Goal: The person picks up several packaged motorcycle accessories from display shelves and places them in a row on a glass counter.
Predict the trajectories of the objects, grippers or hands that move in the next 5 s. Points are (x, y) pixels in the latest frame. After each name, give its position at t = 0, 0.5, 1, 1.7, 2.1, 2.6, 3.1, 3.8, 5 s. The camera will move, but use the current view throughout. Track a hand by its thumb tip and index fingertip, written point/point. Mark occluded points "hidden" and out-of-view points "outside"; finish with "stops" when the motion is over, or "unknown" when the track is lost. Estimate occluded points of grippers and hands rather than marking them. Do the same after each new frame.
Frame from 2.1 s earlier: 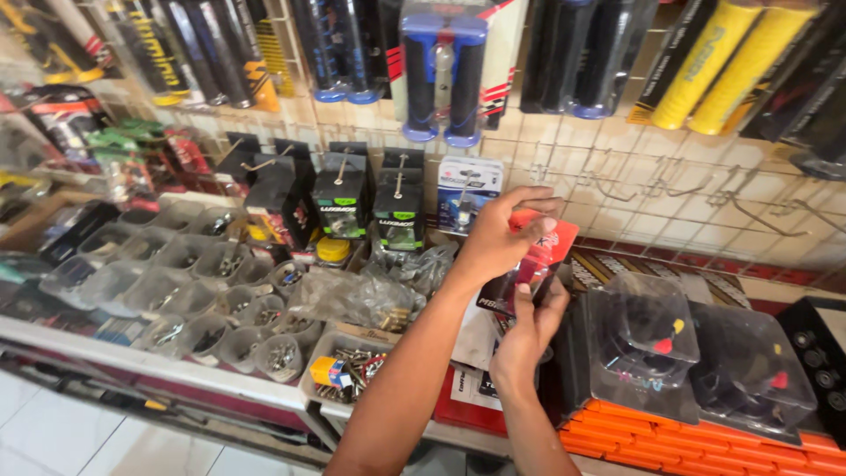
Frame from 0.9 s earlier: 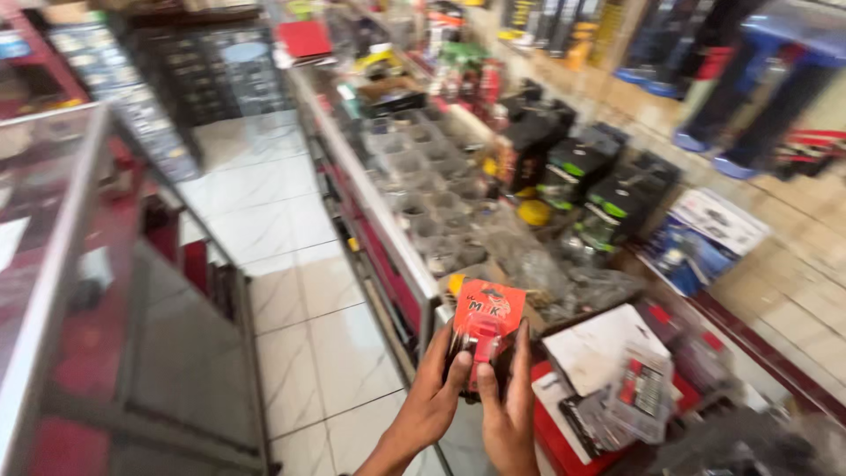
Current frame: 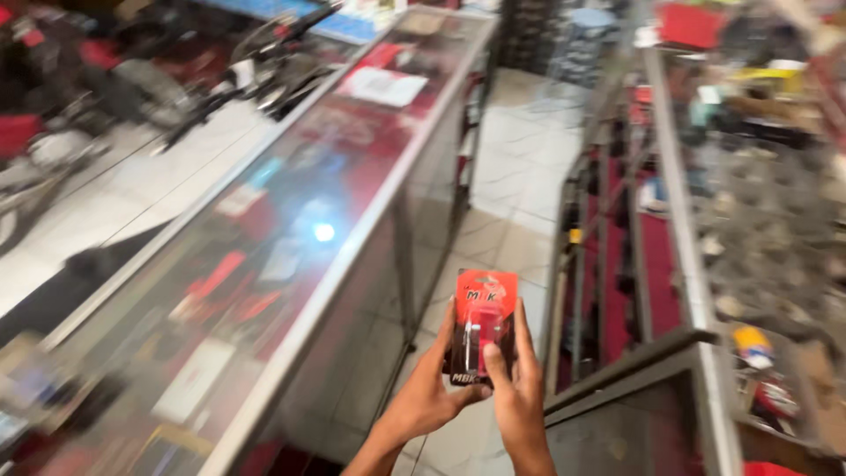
red MBK accessory blister pack: (482, 329) (356, 376) (205, 424) (134, 362) (95, 306) (91, 331) stops
left hand: (489, 399)/(447, 302) (374, 431)/(348, 346) (230, 468)/(181, 397) (183, 398)/(91, 370) (86, 370)/(17, 351) (94, 378)/(19, 361) (98, 380)/(25, 365) (102, 379)/(35, 363) (213, 338)/(178, 302)
right hand: (488, 346)/(514, 303) (372, 389)/(391, 335) (232, 466)/(228, 387) (198, 370)/(156, 337) (140, 308)/(105, 285) (133, 324)/(99, 309) (130, 331)/(87, 310) (110, 351)/(89, 329) (238, 328)/(224, 298)

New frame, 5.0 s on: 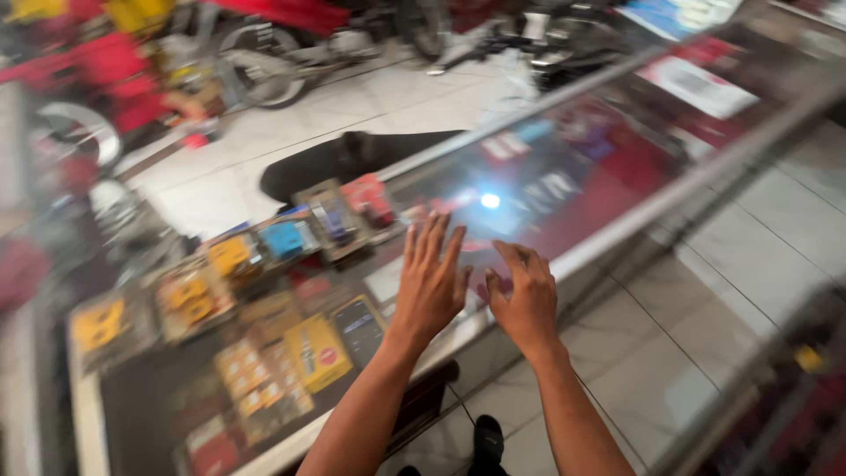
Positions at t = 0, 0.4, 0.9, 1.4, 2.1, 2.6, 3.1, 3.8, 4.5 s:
left hand: (466, 269)/(461, 225) (494, 286)/(496, 241) (709, 394)/(732, 354) outside outside outside unknown
right hand: (489, 272)/(493, 241) (595, 338)/(608, 312) (786, 441)/(807, 419) outside outside outside unknown

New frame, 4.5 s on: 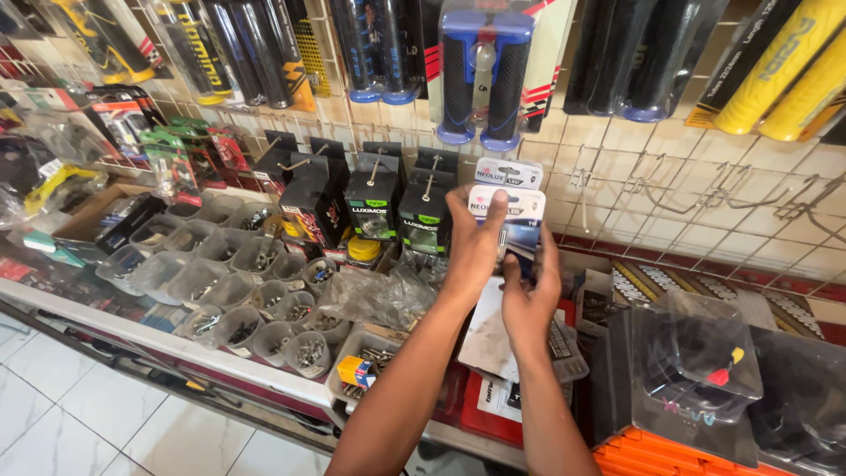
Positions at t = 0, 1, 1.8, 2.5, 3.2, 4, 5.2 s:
blue-white Neolux LED bulb pack: (506, 227) (460, 284) outside outside hidden hidden hidden
left hand: (500, 195)/(480, 191) (479, 322)/(462, 288) outside outside unknown
right hand: (510, 257)/(539, 222) (492, 324)/(512, 273) outside outside unknown

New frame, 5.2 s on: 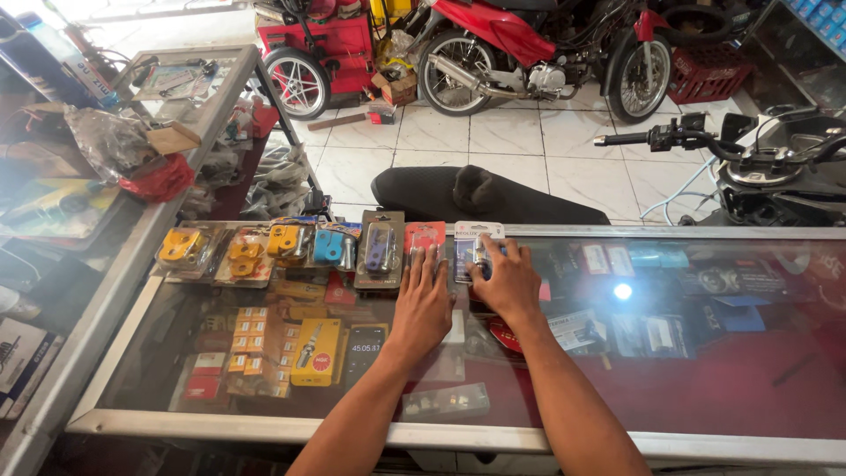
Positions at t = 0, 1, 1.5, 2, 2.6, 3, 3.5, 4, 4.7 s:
blue-white Neolux LED bulb pack: (477, 251) (470, 252) (472, 254) (467, 268) (467, 268) (467, 268) hidden hidden hidden
left hand: (452, 298)/(442, 261) (454, 298)/(444, 259) (459, 305)/(453, 263) (519, 368)/(531, 328) outside outside unknown
right hand: (472, 267)/(485, 237) (462, 273)/(474, 243) (467, 278)/(478, 242) (530, 369)/(550, 342) outside outside unknown

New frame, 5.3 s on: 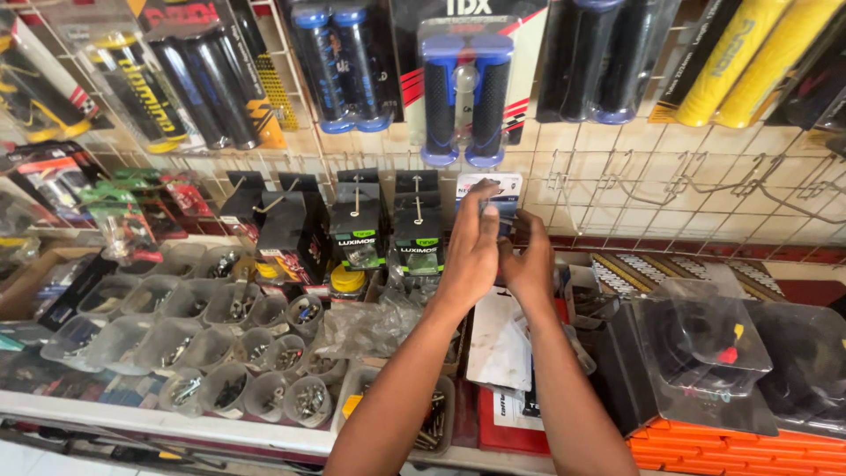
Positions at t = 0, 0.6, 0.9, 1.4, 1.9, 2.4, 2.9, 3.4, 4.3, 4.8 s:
blue-white Neolux LED bulb pack: (492, 209) (486, 226) (485, 243) (482, 272) (476, 296) (453, 373) outside outside hidden hidden
left hand: (492, 206)/(493, 187) (506, 219)/(466, 183) (505, 217)/(461, 186) (490, 222)/(485, 227) (483, 248)/(456, 227) (462, 426)/(403, 371) outside outside unknown
right hand: (504, 238)/(518, 209) (512, 249)/(510, 241) (517, 262)/(516, 258) (523, 284)/(519, 278) (512, 307)/(506, 299) (484, 376)/(466, 360) outside outside unknown

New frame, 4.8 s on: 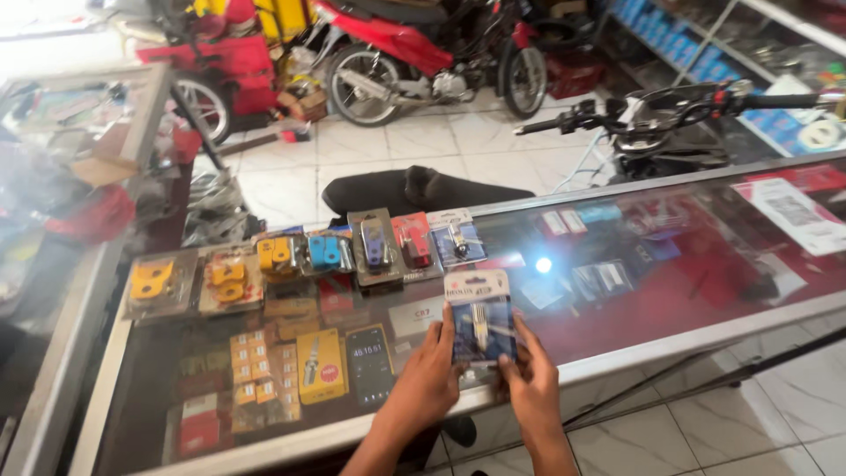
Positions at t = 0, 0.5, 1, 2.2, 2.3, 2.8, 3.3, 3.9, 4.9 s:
blue-white Neolux LED bulb pack: (478, 319) (474, 244) (458, 225) (457, 227) (458, 227) (456, 229) (461, 238) stops
left hand: (464, 370)/(442, 306) (465, 291)/(443, 243) (456, 261)/(447, 221) (452, 263)/(446, 229) (453, 264)/(446, 229) (458, 264)/(448, 228) (476, 263)/(462, 227) (545, 321)/(565, 283) outside
right hand: (500, 358)/(513, 317) (498, 262)/(493, 257) (473, 233)/(469, 232) (472, 236)/(470, 240) (474, 236)/(470, 238) (478, 233)/(477, 231) (503, 235)/(505, 224) (567, 336)/(575, 314) outside

